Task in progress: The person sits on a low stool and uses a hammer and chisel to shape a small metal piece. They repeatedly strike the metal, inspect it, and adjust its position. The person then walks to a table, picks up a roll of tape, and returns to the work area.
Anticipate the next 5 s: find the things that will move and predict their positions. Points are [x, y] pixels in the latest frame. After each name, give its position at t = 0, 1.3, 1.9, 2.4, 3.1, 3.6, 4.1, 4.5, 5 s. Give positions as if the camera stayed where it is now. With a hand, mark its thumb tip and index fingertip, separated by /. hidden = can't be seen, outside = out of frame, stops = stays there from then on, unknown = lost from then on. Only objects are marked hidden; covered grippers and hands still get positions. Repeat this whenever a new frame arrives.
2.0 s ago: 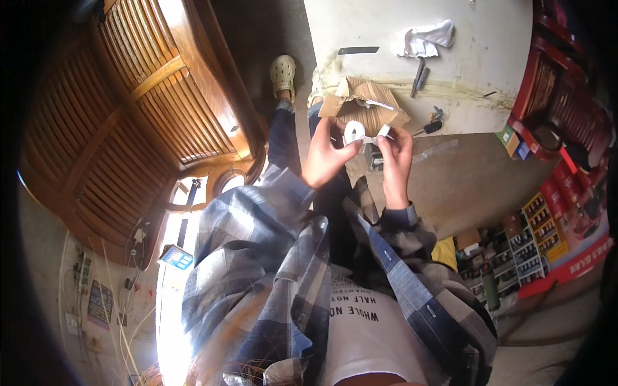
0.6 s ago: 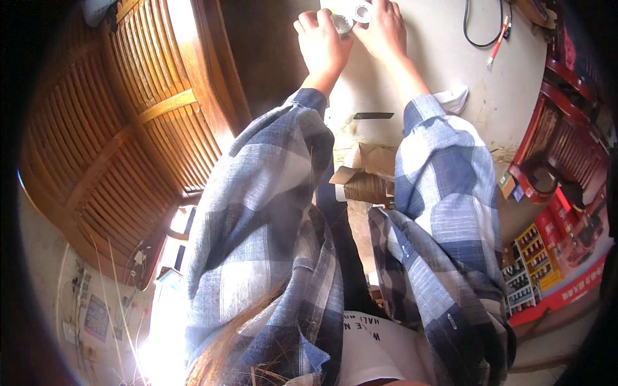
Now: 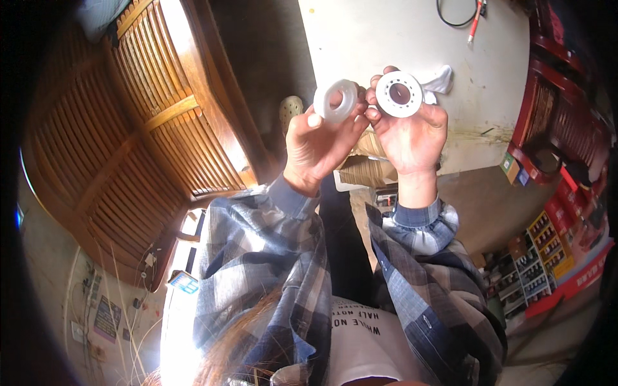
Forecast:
small cardboard box: [367, 160] [367, 160] [367, 160] [370, 153] [372, 150] [378, 147] stops
translucent plastic ring: [336, 100] [354, 183] [362, 148] hidden hidden hidden hidden hidden hidden
white perforated plastic ring: [399, 94] [391, 178] [372, 146] hidden hidden hidden hidden hidden hidden
left hand: [315, 115]/[356, 86] [356, 196]/[346, 179] [336, 178]/[320, 168] [339, 168]/[328, 149] [348, 153]/[346, 132] [357, 151]/[349, 138] [362, 168]/[358, 151] [347, 157]/[357, 143] [349, 154]/[357, 135]
right hand: [426, 105]/[385, 71] [395, 190]/[401, 171] [386, 176]/[401, 169] [378, 165]/[389, 161] [362, 171]/[377, 155] [361, 173]/[367, 163] [360, 168]/[369, 158] [368, 162]/[410, 145] [369, 161]/[375, 155]

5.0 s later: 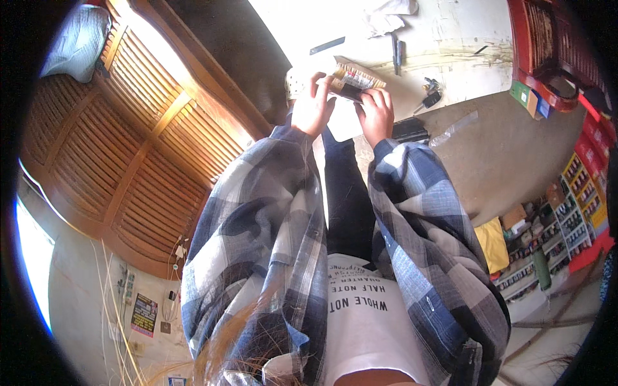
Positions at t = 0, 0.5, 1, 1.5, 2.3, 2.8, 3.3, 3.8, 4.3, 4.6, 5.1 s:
small cardboard box: [354, 81] [355, 79] [354, 58] [333, 14] [333, 14] [333, 14] [333, 14] [333, 14] [333, 14] [333, 14] hidden
steel chisel: [395, 54] [395, 54] [393, 51] [378, 63] [374, 228] [423, 279] [446, 301] [492, 283] [535, 257] [558, 234] [585, 210]
short dark metal shaft piece: [401, 52] [401, 52] [400, 53] [381, 66] [376, 215] [421, 267] [455, 294] [498, 281] [535, 256] [555, 236] [585, 208]
left hand: [332, 100]/[333, 79] [335, 82]/[344, 56] [333, 68]/[335, 41] [316, 36]/[301, 3] [341, 209]/[343, 196] [418, 257]/[419, 250] [452, 287]/[455, 278] [492, 275]/[495, 269] [530, 250]/[534, 246] [550, 230]/[554, 228] [580, 204]/[581, 199]
right hand: [358, 104]/[362, 96] [360, 90]/[379, 77] [389, 65]/[400, 67] [363, 66]/[368, 72] [353, 221]/[355, 205] [411, 270]/[415, 264] [437, 293]/[441, 287] [484, 277]/[487, 273] [530, 251]/[530, 247] [553, 229]/[553, 226] [582, 205]/[580, 202]

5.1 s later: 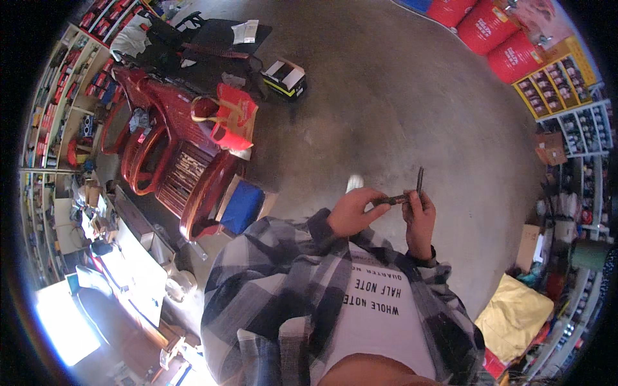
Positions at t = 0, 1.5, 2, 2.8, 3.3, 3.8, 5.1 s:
steel chisel: [419, 187] outside outside outside outside outside outside
short dark metal shaft piece: [390, 201] outside outside outside outside outside outside
left hand: [385, 209]/[384, 197] outside outside outside outside outside outside
right hand: [413, 191]/[405, 193] outside outside outside outside outside outside

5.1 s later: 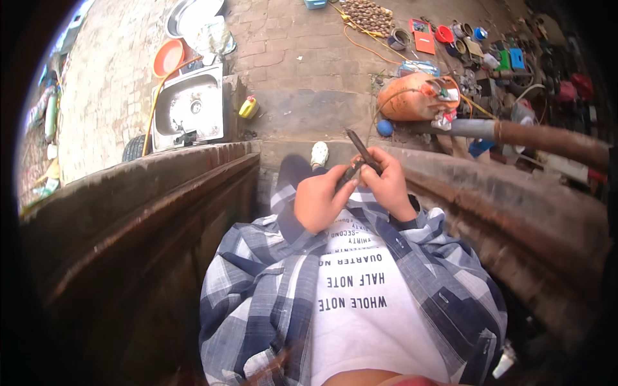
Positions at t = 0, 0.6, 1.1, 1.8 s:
steel chisel: [363, 151] [386, 12] outside outside
short dark metal shaft piece: [351, 172] [372, 17] outside outside
left hand: [353, 180]/[349, 170] [373, 15]/[371, 14] outside outside
right hand: [362, 167]/[357, 162] [381, 17]/[379, 18] outside outside

